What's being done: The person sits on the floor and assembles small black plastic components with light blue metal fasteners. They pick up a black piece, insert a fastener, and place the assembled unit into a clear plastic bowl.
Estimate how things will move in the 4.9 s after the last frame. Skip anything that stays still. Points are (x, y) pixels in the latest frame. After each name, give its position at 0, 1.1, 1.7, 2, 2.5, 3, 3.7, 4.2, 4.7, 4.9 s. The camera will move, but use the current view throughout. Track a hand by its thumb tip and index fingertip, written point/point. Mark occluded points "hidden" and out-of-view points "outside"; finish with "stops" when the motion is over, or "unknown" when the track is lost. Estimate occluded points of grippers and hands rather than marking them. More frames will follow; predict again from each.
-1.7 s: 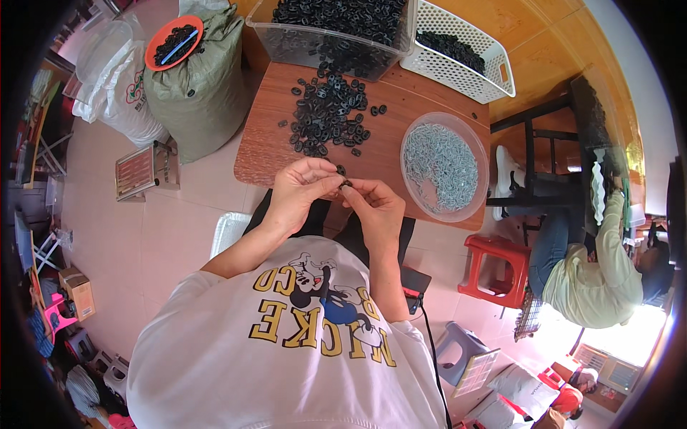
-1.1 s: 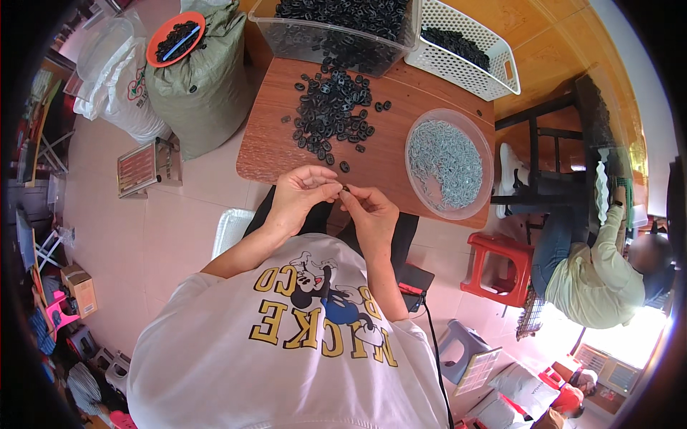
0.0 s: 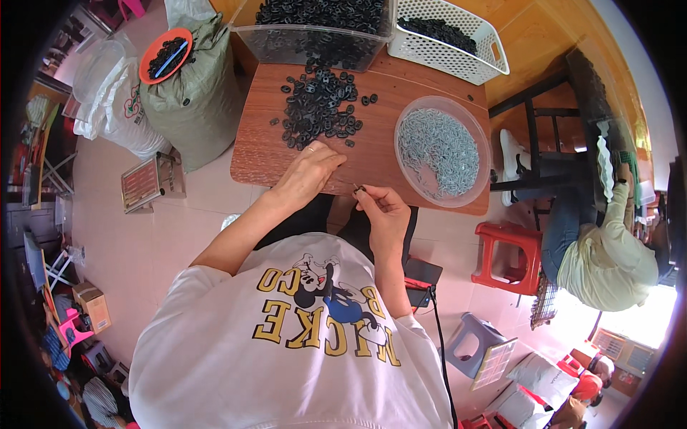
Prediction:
black oval plastic piece: (360, 189) (360, 184) (357, 185) (358, 183) (356, 183) (354, 185) (410, 87) hidden hidden hidden
black oval plastic piece: hidden (352, 170) (356, 179) (356, 177) (355, 179) (352, 183) (409, 85) hidden hidden hidden
black oval plastic piece: (350, 143) (350, 143) (350, 143) (350, 143) (350, 143) (350, 143) (350, 143) (350, 143) (349, 148) (349, 157)
left hand: (332, 170)/(341, 157) (344, 176)/(352, 162) (349, 185)/(359, 170) (350, 187)/(357, 171) (349, 192)/(355, 173) (344, 194)/(351, 174) (325, 180)/(323, 150) (376, 415)/outside (467, 410)/outside (348, 241)/(353, 237)
right hand: (360, 194)/(363, 187) (364, 187)/(363, 179) (361, 188)/(363, 173) (359, 190)/(362, 170) (359, 191)/(363, 171) (356, 191)/(358, 176) (418, 94)/(419, 81) (359, 142)/(363, 134) (353, 150)/(358, 146) (354, 164)/(358, 158)

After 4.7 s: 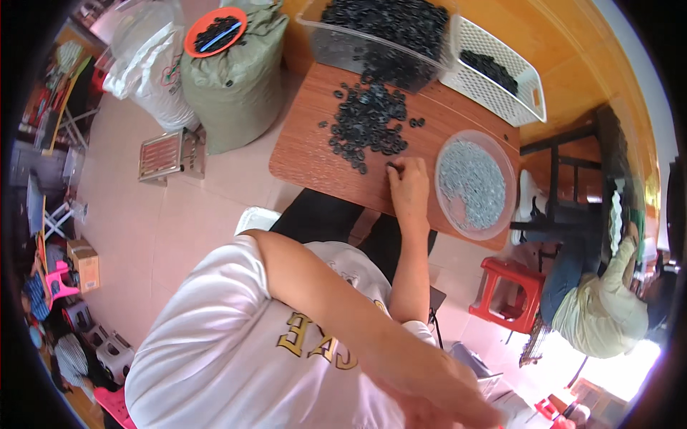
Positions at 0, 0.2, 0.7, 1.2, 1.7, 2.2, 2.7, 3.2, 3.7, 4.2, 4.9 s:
black oval plastic piece: (391, 165) (389, 175) (382, 193) (375, 181) (339, 191) (360, 206) (385, 212) (381, 213) (378, 214) (385, 211) (385, 205)
left hand: (500, 415)/outside (390, 258)/(395, 254) (327, 151)/(328, 146) (319, 167)/(322, 162) (321, 187)/(328, 186) (346, 200)/(354, 200) (372, 206)/(378, 205) (372, 212)/(375, 210) (368, 212)/(370, 195) (359, 198)/(361, 184) (362, 182)/(368, 171)
right hand: (394, 169)/(399, 165) (393, 182)/(398, 177) (382, 198)/(385, 188) (375, 186)/(373, 176) (343, 196)/(342, 184) (363, 213)/(365, 203) (387, 218)/(389, 207) (381, 220)/(383, 211) (380, 220)/(382, 214) (386, 216)/(388, 211) (390, 209)/(391, 205)

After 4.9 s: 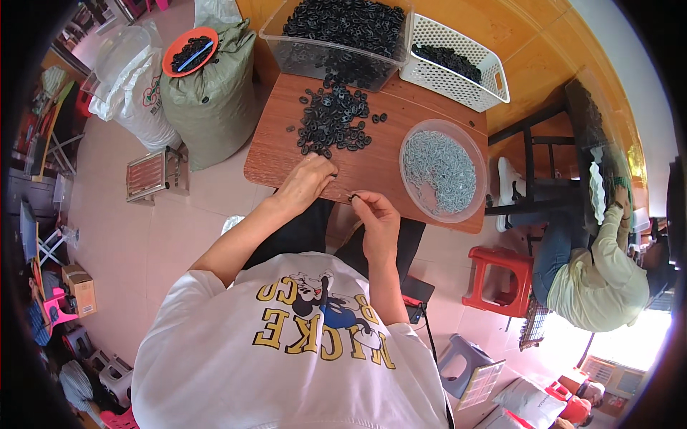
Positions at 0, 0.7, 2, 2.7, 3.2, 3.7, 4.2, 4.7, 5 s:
black oval plastic piece: (334, 175) (346, 182) (343, 198) hidden hidden hidden hidden hidden hidden
black oval plastic piece: hidden hidden hidden hidden hidden hidden (364, 167) (376, 237) (375, 234)
left hand: (330, 179)/(334, 167) (337, 184)/(341, 178) (336, 206)/(341, 192) (294, 191)/(300, 179) (301, 198)/(308, 192) (302, 201)/(309, 196) (317, 183)/(324, 176) (423, 193)/(422, 189) (421, 196)/(422, 191)
right hand: (357, 200)/(358, 196) (356, 196)/(357, 190) (347, 205)/(349, 192) (386, 106)/(395, 90) (339, 164)/(333, 151) (322, 161)/(324, 154) (366, 173)/(364, 163) (378, 241)/(376, 234) (378, 239)/(376, 232)

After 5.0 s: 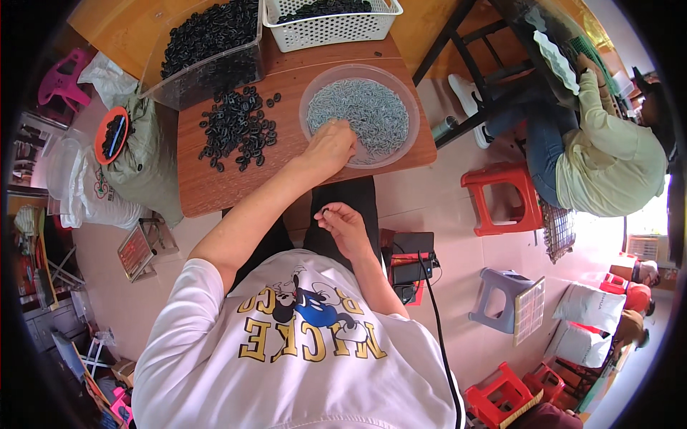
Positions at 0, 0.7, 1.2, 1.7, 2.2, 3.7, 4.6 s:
black oval plastic piece: (323, 210) (330, 193) (294, 188) (262, 183) (233, 179) (233, 197) (255, 188)
left hand: (352, 151)/(351, 146) (288, 150)/(291, 150) (236, 189)/(241, 187) (219, 193)/(221, 189) (211, 198)/(213, 193) (225, 199)/(222, 189) (212, 188)/(198, 171)
right hand: (328, 214)/(324, 208) (333, 186)/(328, 185) (248, 192)/(244, 191) (232, 180)/(234, 178) (235, 176)/(235, 172) (235, 196)/(235, 189) (257, 187)/(256, 181)

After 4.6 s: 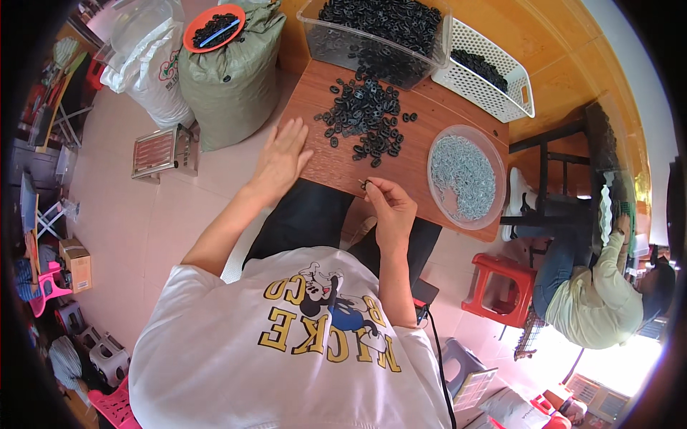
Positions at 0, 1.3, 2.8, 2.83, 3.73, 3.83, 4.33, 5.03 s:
black oval plastic piece: (365, 186) (357, 186) (388, 193) (393, 192) (381, 195) (380, 194) (375, 191) (367, 200)
left hand: (309, 152)/(305, 128) (320, 142)/(322, 136) (357, 177)/(360, 177) (358, 172)/(361, 172) (373, 193)/(377, 193) (374, 193)/(376, 192) (368, 188)/(372, 182) (359, 200)/(362, 181)
right hand: (369, 186)/(369, 179) (362, 187)/(361, 181) (388, 195)/(389, 189) (396, 194)/(396, 187) (387, 200)/(388, 195) (384, 199)/(386, 194) (376, 199)/(375, 192) (367, 205)/(368, 202)

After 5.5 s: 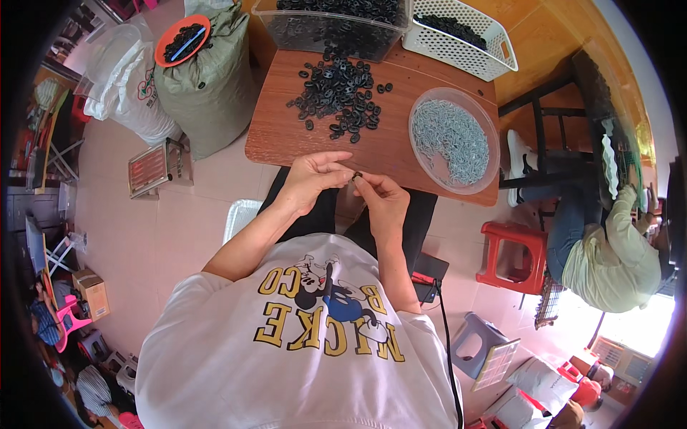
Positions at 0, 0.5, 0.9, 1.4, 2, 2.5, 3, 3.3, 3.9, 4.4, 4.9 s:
black oval plastic piece: (357, 175) (364, 178) (359, 177) (358, 181) (358, 177) (353, 183) (376, 176) (382, 176) (383, 172) (426, 175) (404, 187)
black oval plastic piece: (354, 137) (354, 137) (354, 137) (354, 137) (354, 137) (354, 137) (356, 138) (361, 139) (371, 151) (358, 157) (356, 156)
left hand: (347, 174)/(348, 156) (338, 169)/(339, 151) (344, 173)/(348, 155) (348, 179)/(351, 160) (348, 176)/(349, 158) (344, 182)/(346, 160) (357, 143)/(355, 132) (356, 150)/(359, 137) (361, 158)/(365, 151) (343, 172)/(349, 165) (358, 163)/(360, 148)
right hand: (358, 180)/(358, 177) (363, 183)/(364, 178) (362, 184)/(362, 177) (362, 188)/(363, 182) (362, 183)/(363, 179) (356, 187)/(356, 186) (377, 181)/(378, 176) (384, 181)/(386, 169) (387, 176)/(387, 166) (427, 180)/(429, 170) (408, 193)/(408, 183)

